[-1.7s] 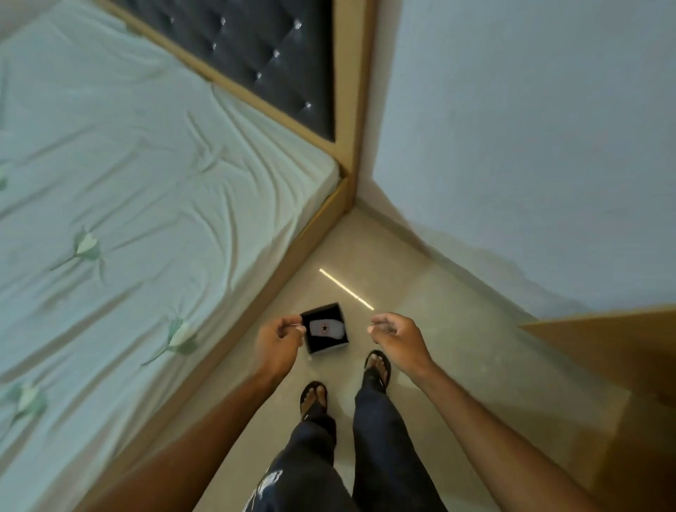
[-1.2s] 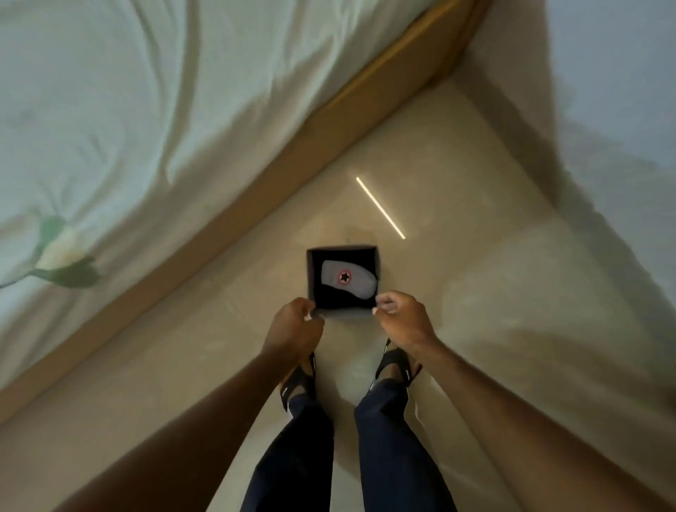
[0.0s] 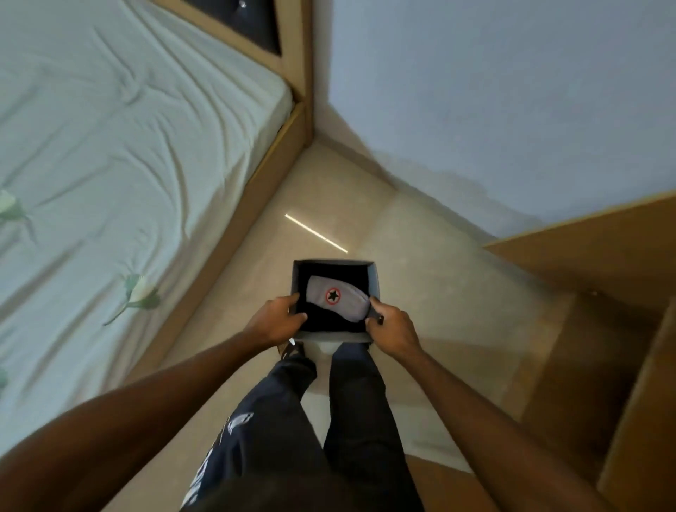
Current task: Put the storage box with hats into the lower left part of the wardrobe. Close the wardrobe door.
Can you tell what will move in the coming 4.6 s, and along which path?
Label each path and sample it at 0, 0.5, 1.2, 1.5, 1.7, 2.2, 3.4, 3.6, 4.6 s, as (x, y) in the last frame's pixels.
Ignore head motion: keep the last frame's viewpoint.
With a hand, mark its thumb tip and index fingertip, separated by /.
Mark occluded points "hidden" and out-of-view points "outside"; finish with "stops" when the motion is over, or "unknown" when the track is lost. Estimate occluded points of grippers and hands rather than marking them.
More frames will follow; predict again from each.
small grey patterned storage box with star-logo garment: (335, 300) (534, 317) outside outside outside outside outside outside outside
left hand: (305, 314)/(308, 302) (495, 328)/(507, 286) outside outside outside outside outside outside outside
right hand: (370, 319)/(371, 298) (578, 381)/(596, 341) outside outside outside outside outside outside outside

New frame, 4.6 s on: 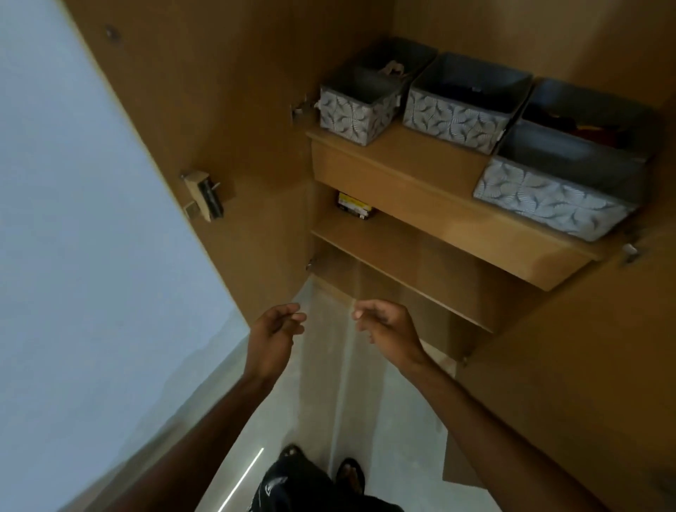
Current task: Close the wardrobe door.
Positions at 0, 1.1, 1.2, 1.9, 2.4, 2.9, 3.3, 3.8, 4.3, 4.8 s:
wooden wardrobe door with handle and keyhole: (591, 391) outside outside outside outside (636, 105) (631, 88) (639, 79) (643, 74) (441, 204)
left hand: (297, 317)/(300, 309) outside outside outside (521, 241)/(506, 237) (451, 149)/(469, 160) (453, 111)/(452, 122) (455, 105)/(471, 111) (460, 101)/(467, 113) (382, 163)/(388, 166)
right hand: (358, 316)/(354, 309) outside outside (655, 412)/(651, 398) (488, 266)/(492, 264) (451, 190)/(453, 187) (453, 160)/(454, 157) (459, 144)/(459, 143) (460, 156)/(458, 134) (422, 185)/(422, 177)

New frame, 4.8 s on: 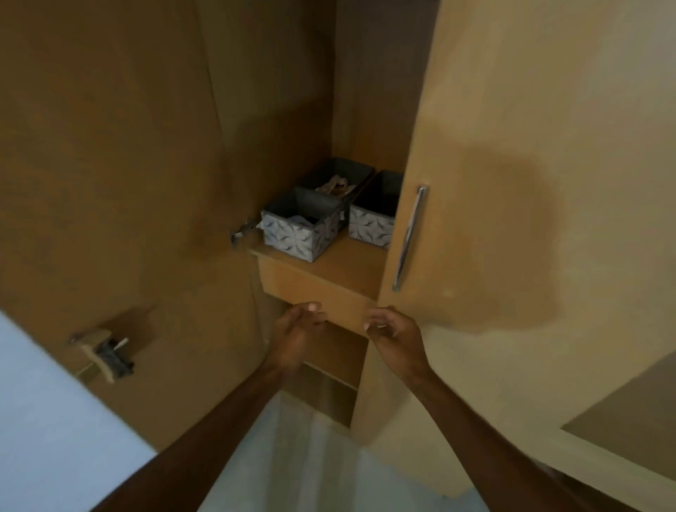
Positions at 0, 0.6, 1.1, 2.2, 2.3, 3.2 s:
wooden wardrobe door with handle and inner latch: (121, 222) (121, 222) (178, 198) (317, 178) (317, 171) (318, 161)
left hand: (316, 308)/(324, 309) outside outside/(26, 306) (305, 277)/(306, 277) (320, 270)/(320, 271) (370, 233)/(370, 233)
right hand: (364, 326)/(364, 316) (97, 319)/(93, 311) (64, 323)/(83, 305) (323, 278)/(345, 226) (338, 271)/(361, 221) (384, 232)/(407, 185)

